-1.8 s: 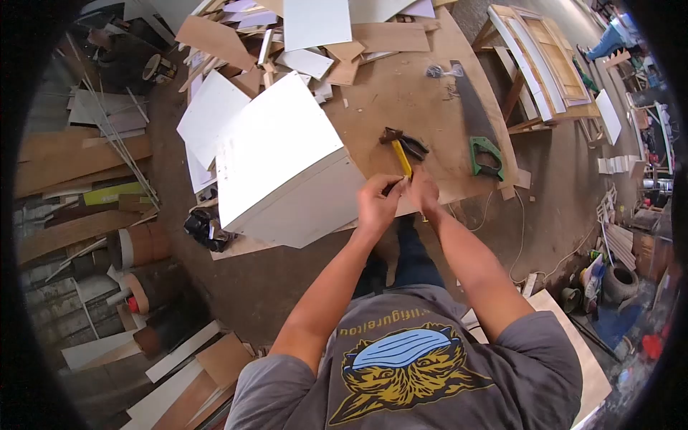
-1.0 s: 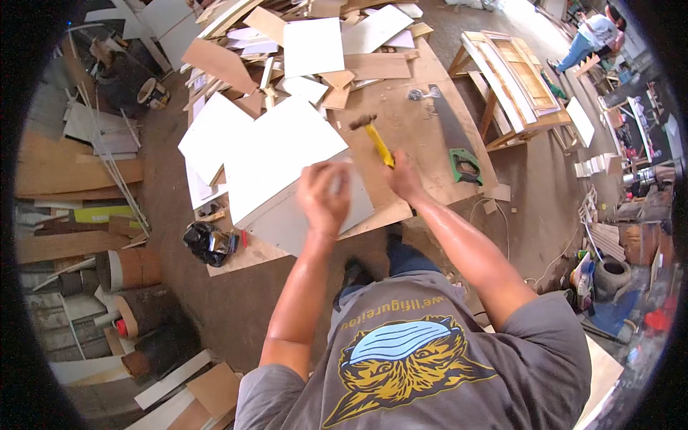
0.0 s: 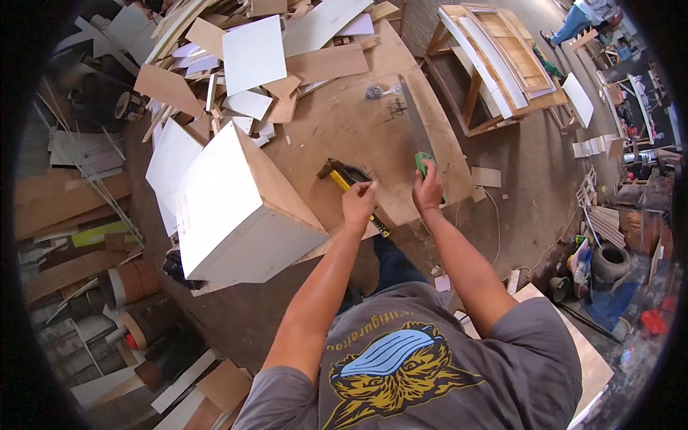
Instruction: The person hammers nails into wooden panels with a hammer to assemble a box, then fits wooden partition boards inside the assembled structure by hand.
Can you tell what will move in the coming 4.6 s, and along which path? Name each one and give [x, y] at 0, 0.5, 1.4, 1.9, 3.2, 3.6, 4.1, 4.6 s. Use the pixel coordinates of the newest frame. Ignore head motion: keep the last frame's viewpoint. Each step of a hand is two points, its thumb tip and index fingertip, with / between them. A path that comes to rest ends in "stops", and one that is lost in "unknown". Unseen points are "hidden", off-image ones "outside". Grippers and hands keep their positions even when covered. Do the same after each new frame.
green-handled hand saw: [419, 138] [330, 290] [141, 308] [111, 255] [92, 143] [108, 72] [145, 30] [121, 44]
left hand: [375, 183]/[373, 186] [278, 316]/[283, 311] [129, 319]/[133, 317] [124, 270]/[129, 269] [97, 144]/[101, 146] [116, 76]/[116, 79] [146, 42]/[146, 44] [127, 65]/[130, 67]
right hand: [417, 171]/[426, 162] [309, 330]/[319, 312] [130, 301]/[132, 296] [129, 259]/[136, 257] [110, 167]/[113, 164] [120, 83]/[123, 82] [155, 38]/[160, 40] [131, 63]/[134, 62]

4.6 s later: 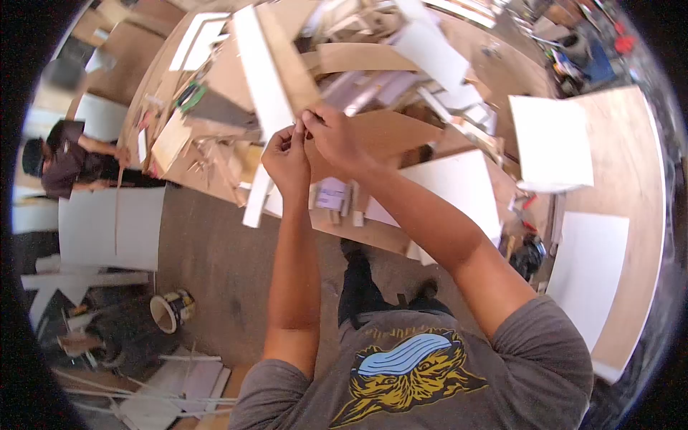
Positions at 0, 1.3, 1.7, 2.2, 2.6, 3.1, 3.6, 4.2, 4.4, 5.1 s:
yellow-handled hammer: [556, 115] [556, 115] [556, 115] [556, 115] [556, 115] [532, 107] [543, 96] [583, 92] [589, 97] [593, 97]
small nail: hidden [599, 238] [610, 207] [600, 158] [578, 125] [566, 114] [581, 122] [575, 124] stops
left hand: [298, 125]/[300, 130] [602, 241]/[601, 238] [613, 212]/[613, 209] [604, 160]/[603, 159] [585, 126]/[580, 126] [572, 111]/[570, 112] [588, 121]/[588, 122] [584, 124]/[581, 127] stops
right hand: [302, 119]/[300, 120] [607, 241]/[606, 239] [620, 211]/[618, 210] [610, 159]/[608, 157] [587, 120]/[582, 121] [538, 111]/[534, 105] [550, 100]/[544, 94] [587, 96]/[581, 89] [592, 100]/[586, 94] [595, 100]/[591, 96]

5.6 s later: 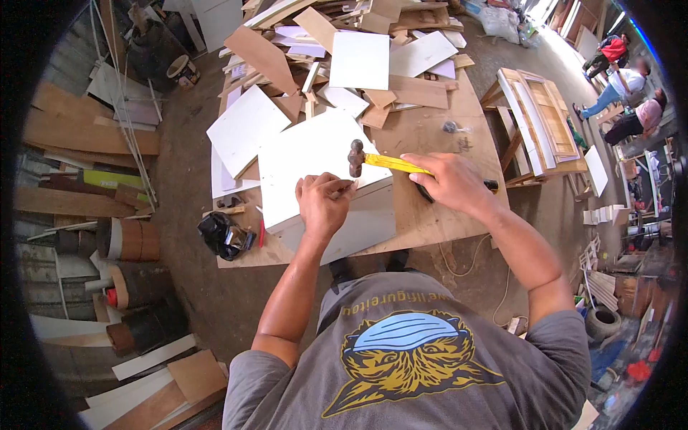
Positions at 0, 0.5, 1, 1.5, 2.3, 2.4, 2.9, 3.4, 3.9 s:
yellow-handled hammer: [412, 168] [412, 166] [410, 166] [414, 163] [405, 164] [404, 159] stops
left hand: [354, 188]/[349, 185] [355, 188]/[350, 186] [354, 188]/[350, 186] [352, 204]/[345, 189] stops
right hand: [416, 178]/[406, 158] [416, 177]/[405, 158] [416, 176]/[403, 155] [420, 173]/[408, 153] [414, 174]/[398, 155] [413, 168]/[398, 149] stops

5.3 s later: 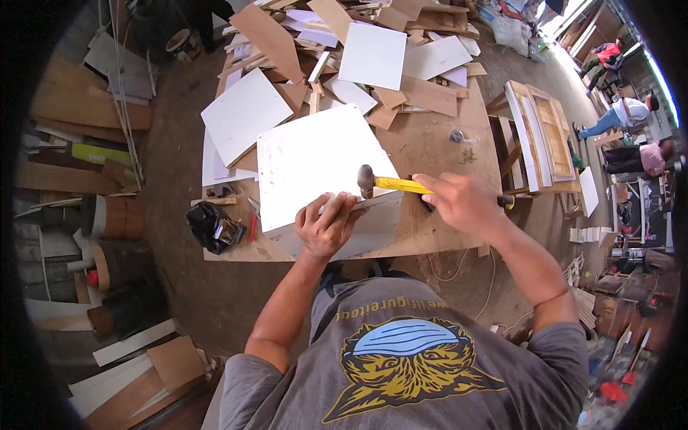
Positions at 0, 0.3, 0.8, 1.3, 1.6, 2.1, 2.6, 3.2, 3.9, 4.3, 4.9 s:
yellow-handled hammer: [425, 188] [424, 184] [424, 185] [455, 186] [450, 216] [443, 217] [438, 214] [438, 214] [419, 214] [428, 194] [410, 155]
small nail: hidden hidden hidden hidden hidden hidden hidden [448, 182] [355, 157] stops
left hand: [357, 210]/[353, 197] [358, 210]/[353, 197] [358, 210]/[352, 197] [384, 209]/[379, 189] [422, 205]/[418, 184] [429, 231]/[429, 215] [430, 228]/[427, 213] [445, 182]/[443, 185] [352, 159]/[347, 158] stops
right hand: [432, 197]/[419, 175] [431, 194]/[419, 172] [430, 197]/[420, 175] [443, 194]/[449, 183] [436, 222]/[441, 217] [438, 214]/[438, 210] [440, 202]/[439, 198] [446, 189]/[456, 178] [418, 219]/[424, 213] [425, 199]/[432, 192] [402, 162]/[398, 146]

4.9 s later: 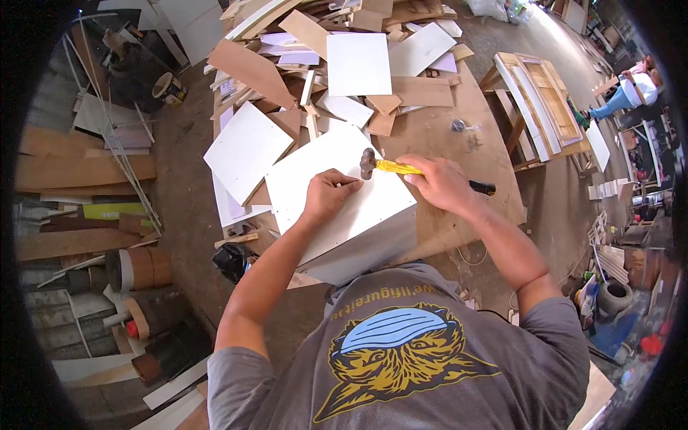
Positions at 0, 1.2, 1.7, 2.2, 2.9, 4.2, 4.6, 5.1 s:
yellow-handled hammer: [415, 171] [404, 164] [403, 161] [408, 159] [404, 165] [399, 169] stops
left hand: [357, 185]/[355, 182] [360, 187]/[356, 183] [360, 187]/[354, 183] [357, 201]/[348, 187] [360, 240]/[347, 194] unknown
right hand: [409, 177]/[402, 162] [400, 172]/[385, 155] [400, 171]/[387, 154] [404, 166]/[390, 149] [402, 174]/[388, 158] [399, 175]/[383, 158] [397, 174]/[382, 159] [394, 174]/[377, 159]

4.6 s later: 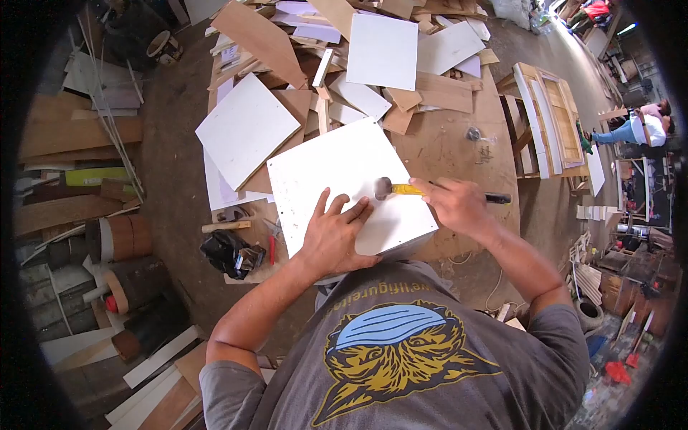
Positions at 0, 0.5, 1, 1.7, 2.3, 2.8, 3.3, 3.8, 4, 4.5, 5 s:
yellow-handled hammer: [429, 191] [429, 189] [430, 186] [439, 211] [427, 228] [427, 228] [427, 228] [427, 228] [427, 228] [443, 209] [465, 183]
black pliers: hidden hidden hidden [450, 202] [439, 197] [457, 183] stops
small nail: hidden hidden hidden hidden hidden hidden [459, 182] [444, 172] [394, 165] [326, 212] [330, 212]
left hand: [375, 258]/[366, 206] [375, 258]/[367, 209] [375, 259]/[368, 207] [422, 219]/[405, 181] [458, 195]/[440, 183] [451, 189]/[436, 178] [452, 181]/[443, 172] [441, 168]/[438, 167] [397, 167]/[387, 167] [321, 216]/[320, 209] [326, 218]/[325, 212]
right hand: [425, 198]/[413, 179] [423, 197]/[408, 179] [423, 193]/[408, 174] [436, 213]/[443, 208] [444, 211]/[453, 198] [455, 198]/[460, 195] [459, 187]/[462, 184] [451, 177]/[459, 166] [434, 190]/[441, 184] [424, 217]/[428, 213] [461, 184]/[466, 184]

